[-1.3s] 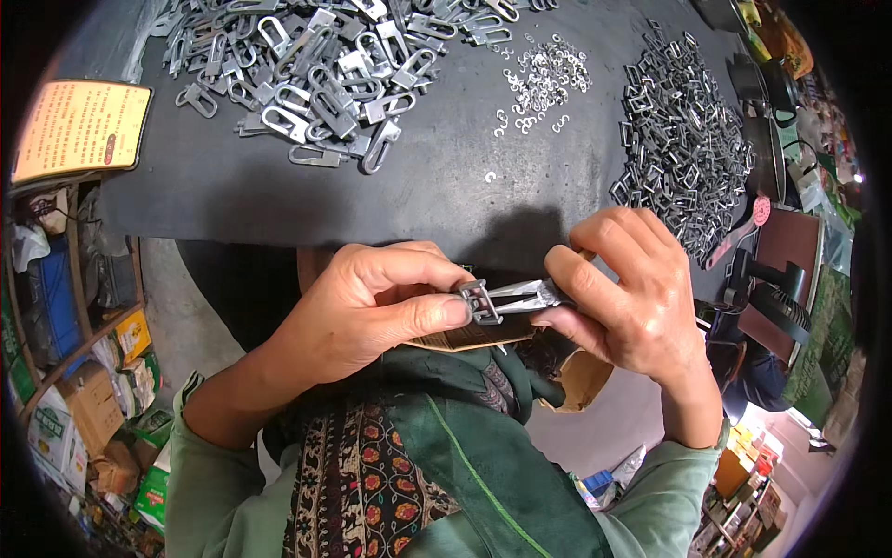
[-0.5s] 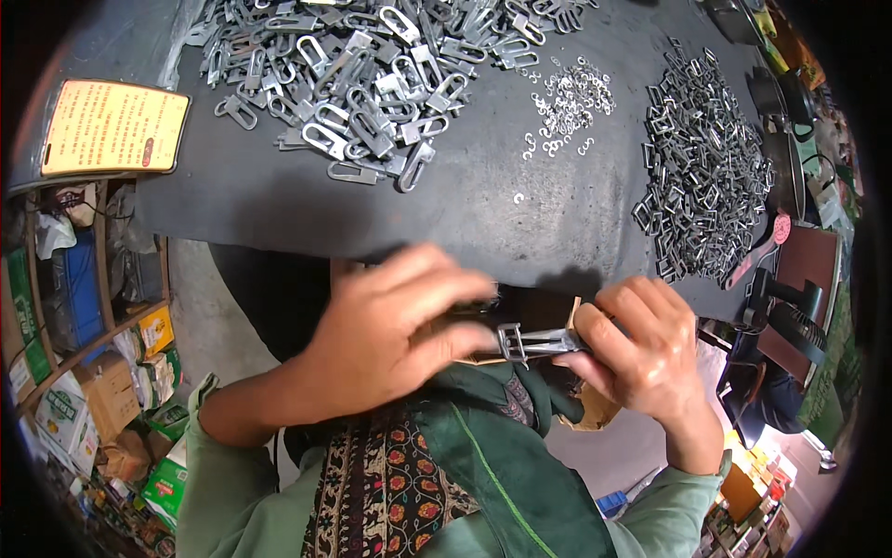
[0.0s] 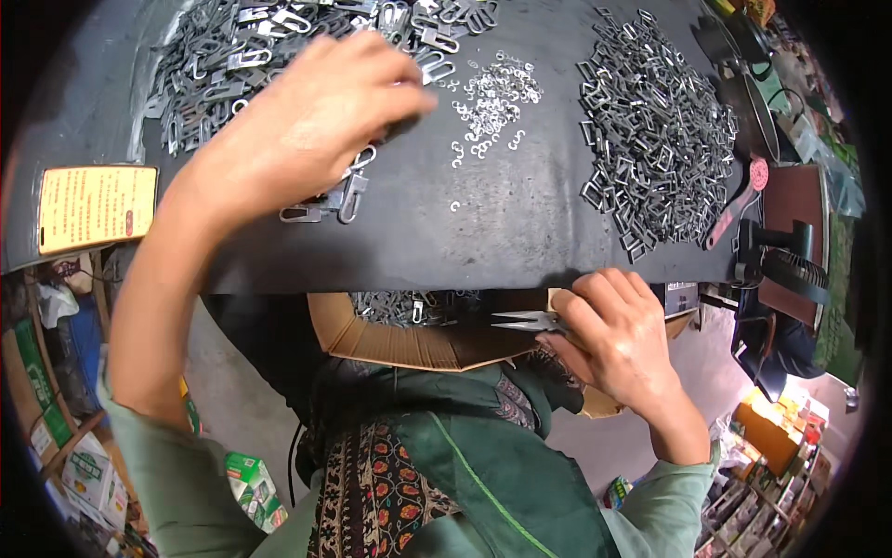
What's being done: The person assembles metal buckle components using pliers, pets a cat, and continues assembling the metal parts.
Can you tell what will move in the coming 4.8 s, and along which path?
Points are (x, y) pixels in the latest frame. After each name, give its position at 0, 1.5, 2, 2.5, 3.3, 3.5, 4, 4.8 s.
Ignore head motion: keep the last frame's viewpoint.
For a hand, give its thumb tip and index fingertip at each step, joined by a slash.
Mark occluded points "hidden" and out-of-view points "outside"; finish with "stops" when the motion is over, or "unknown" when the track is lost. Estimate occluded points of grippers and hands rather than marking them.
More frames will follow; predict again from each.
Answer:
needle-nose pliers with yellow handles: (549, 321) (596, 240) (537, 300) (515, 265) (514, 195) (517, 206) (526, 281) (523, 331)
bunch of slotted metal buckle plates: hidden (381, 262) (458, 314) (435, 324) (417, 329) (403, 306) (420, 299) (428, 329)
rectangular metal buckle frame: hidden hidden (508, 310) (477, 320) (458, 332) (445, 305) (466, 301) (460, 339)
left hand: (378, 122)/(421, 102) (385, 275)/(408, 241) (471, 324)/(477, 315) (442, 336)/(458, 321) (437, 341)/(449, 327) (425, 315)/(436, 305) (448, 311)/(455, 299) (451, 348)/(465, 333)
right hand: (556, 341)/(566, 308) (607, 253)/(617, 240) (519, 310)/(528, 304) (499, 299)/(520, 252) (535, 215)/(531, 177) (538, 222)/(544, 186) (521, 305)/(539, 257) (529, 349)/(550, 314)

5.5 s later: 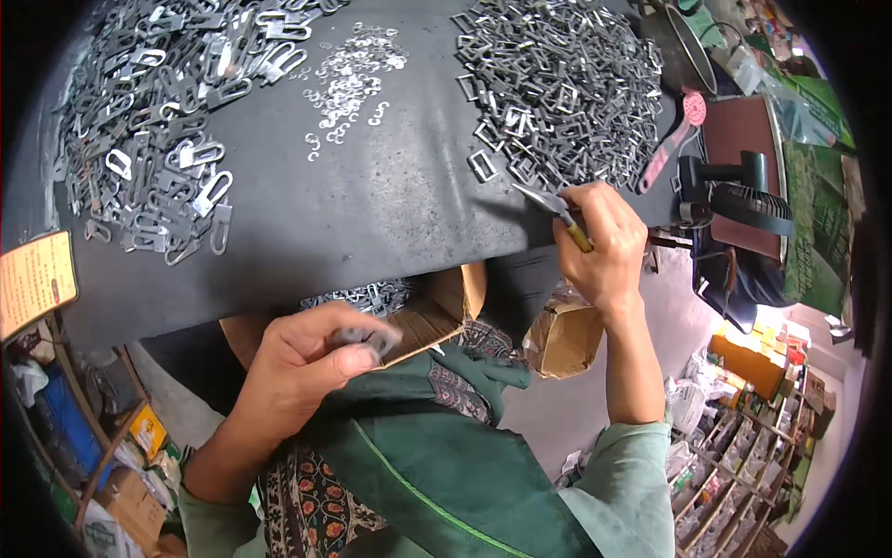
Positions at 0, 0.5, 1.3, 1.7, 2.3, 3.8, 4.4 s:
needle-nose pliers with yellow handles: (560, 209) (457, 257) (421, 298) (407, 141) (373, 136) (407, 281) (518, 178)
bunch of slotted metal buckle plates: (365, 339) (315, 297) (357, 321) (329, 337) (324, 346) (313, 318) (327, 309)
rectangular metal buckle frame: hidden (420, 275) (390, 316) (361, 333) (361, 342) (342, 314) hidden
left hand: (366, 355)/(387, 317) (332, 302)/(329, 286) (367, 332)/(377, 326) (336, 345)/(362, 324) (341, 354)/(354, 334) (323, 320)/(341, 312) (327, 316)/(339, 290)
right hand: (559, 219)/(566, 201) (427, 283)/(443, 273) (396, 323)/(412, 310) (406, 179)/(432, 143) (387, 157)/(406, 132) (417, 296)/(421, 246) (519, 198)/(523, 179)

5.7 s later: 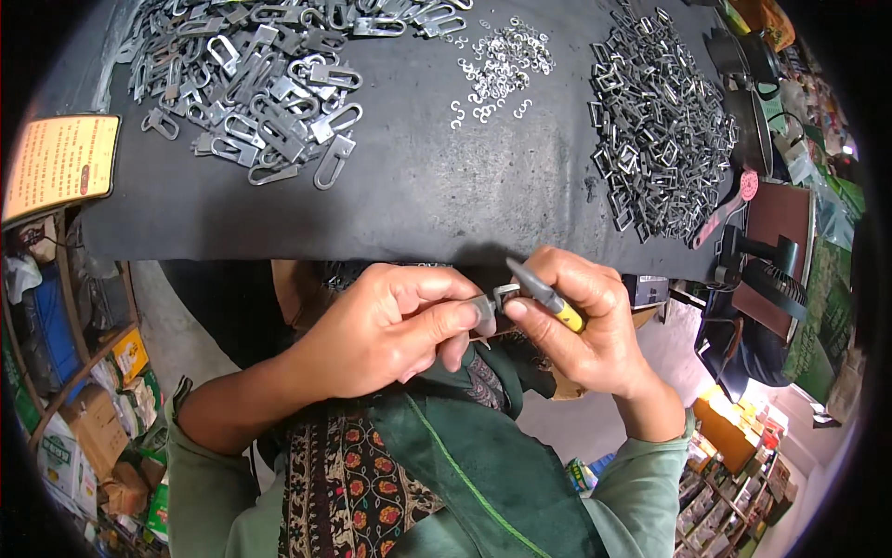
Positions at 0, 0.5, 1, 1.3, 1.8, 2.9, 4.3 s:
needle-nose pliers with yellow handles: (546, 296) (519, 289) (536, 145) (511, 147) (509, 187) (507, 311) (568, 215)
bunch of slotted metal buckle plates: (478, 314) (470, 318) (417, 336) (420, 320) (398, 277) (414, 318) hidden
rectangular metal buckle frame: (506, 297) (493, 313) (439, 341) (446, 319) (419, 278) (438, 321) hidden
left hand: (468, 306)/(485, 326) (446, 328)/(458, 312) (418, 344)/(443, 329) (427, 332)/(440, 314) (398, 295)/(410, 280) (404, 348)/(422, 313) (331, 153)/(334, 127)
right hand: (511, 306)/(519, 301) (486, 319)/(485, 324) (532, 173)/(560, 154) (511, 174)/(541, 156) (526, 203)/(561, 182) (495, 332)/(521, 281) (578, 233)/(584, 213)

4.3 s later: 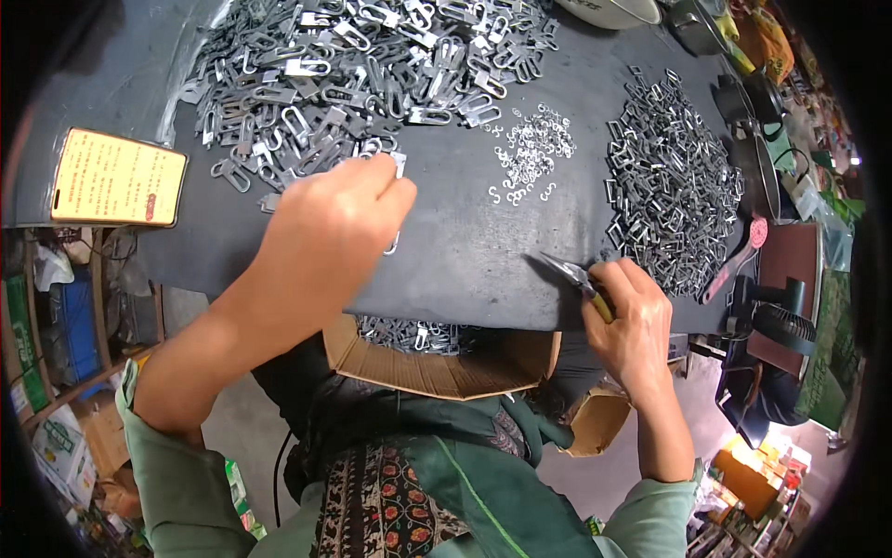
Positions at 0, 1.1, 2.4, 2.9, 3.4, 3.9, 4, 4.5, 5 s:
needle-nose pliers with yellow handles: (585, 282) (518, 312) (535, 203) (536, 205) (531, 328) (534, 336) (538, 337) (570, 332) (655, 292)
bunch of slotted metal buckle plates: (394, 166) (435, 316) (437, 349) (432, 345) (427, 338) (437, 339) (440, 340) (434, 358) (445, 368)
rectangular metal buckle frame: hidden (478, 313) (471, 353) (465, 349) (462, 346) (472, 350) (475, 352) (458, 354) hidden
left hand: (387, 225)/(391, 204) (450, 320)/(456, 296) (447, 356)/(469, 343) (445, 357)/(456, 342) (444, 352)/(451, 350) (452, 356)/(470, 348) (455, 358)/(472, 349) (427, 373)/(444, 356) (437, 369)/(449, 369)
right hand: (593, 298)/(598, 280) (488, 320)/(493, 316) (540, 231)/(562, 210) (544, 228)/(565, 214) (524, 350)/(547, 305) (527, 351)/(548, 313) (530, 352)/(552, 313) (583, 340)/(593, 322) (645, 299)/(659, 298)

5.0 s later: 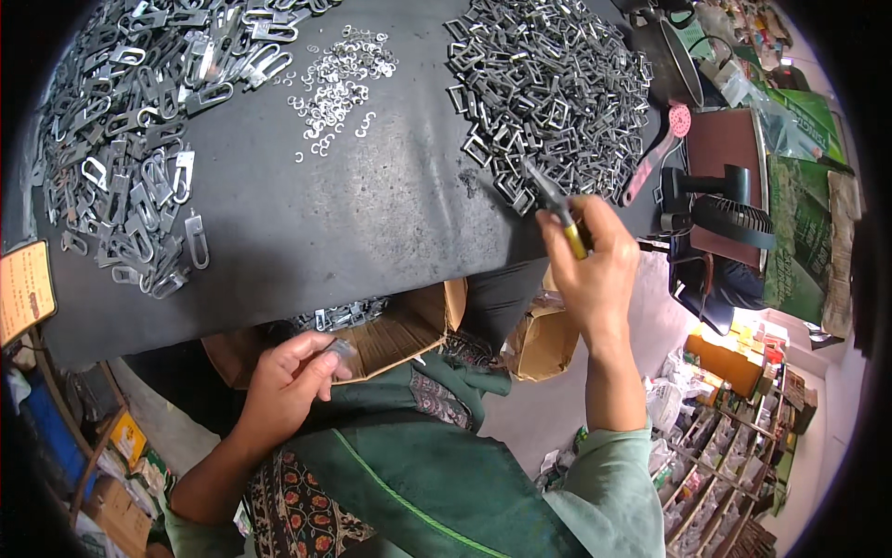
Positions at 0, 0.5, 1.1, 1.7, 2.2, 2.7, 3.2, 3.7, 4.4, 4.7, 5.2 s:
needle-nose pliers with yellow handles: (559, 206) (543, 209) (435, 301) (429, 308) (368, 334) (368, 141) (369, 287) (382, 298) (434, 320) (430, 318) (430, 311)
bunch of slotted metal buckle plates: (337, 352) (371, 352) (373, 330) (372, 342) (341, 357) (318, 374) (285, 345) (298, 341) (371, 340) hidden hidden
rectangular metal buckle frame: hidden hidden (391, 308) (397, 319) (371, 349) (346, 378) (305, 341) (315, 335) (385, 334) hidden hidden
left hand: (329, 357)/(344, 351) (368, 363)/(378, 352) (364, 339)/(378, 334) (363, 348)/(381, 346) (331, 358)/(355, 341) (322, 391)/(337, 373) (287, 353)/(303, 335) (296, 345)/(315, 331) (375, 351)/(374, 337) (375, 349)/(367, 322) (377, 357)/(371, 339)
right hand: (549, 218)/(566, 214) (547, 226)/(558, 220) (403, 319)/(409, 313) (394, 328)/(407, 319) (368, 353)/(375, 317) (384, 171)/(399, 136) (379, 307)/(377, 247) (394, 324)/(387, 271) (429, 343)/(440, 296) (433, 334)/(430, 294) (438, 324)/(428, 289)

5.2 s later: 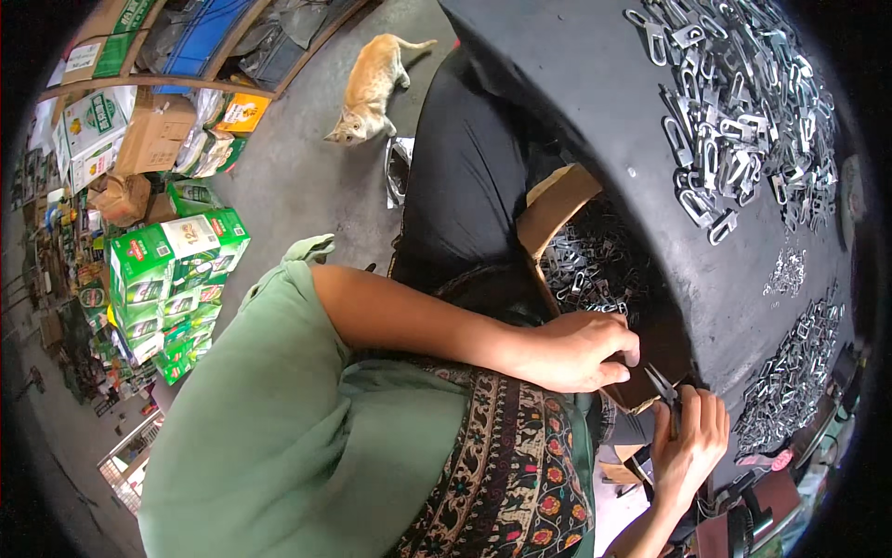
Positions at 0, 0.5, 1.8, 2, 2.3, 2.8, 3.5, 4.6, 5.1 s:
needle-nose pliers with yellow handles: (670, 396) (673, 392) hidden hidden hidden hidden (694, 396) (703, 410) (706, 416)
silver foil bag: (399, 170) (399, 170) (422, 178) (448, 167) (472, 148) (462, 146) stops
left hand: (620, 379)/(624, 363) (551, 373)/(573, 367) (435, 170)/(420, 182) (470, 161)/(462, 173) (508, 150)/(508, 158) (385, 90)/(388, 97) (352, 114)/(358, 119) (369, 126)/(381, 129) (367, 128)/(386, 130)
right hand: (661, 406)/(687, 388) (665, 401)/(691, 387) (702, 448)/(712, 444) (711, 491)/(731, 472) (704, 478)/(717, 471) (697, 419)/(708, 427) (686, 387)/(704, 414) (689, 400)/(701, 418) (693, 406)/(704, 425)

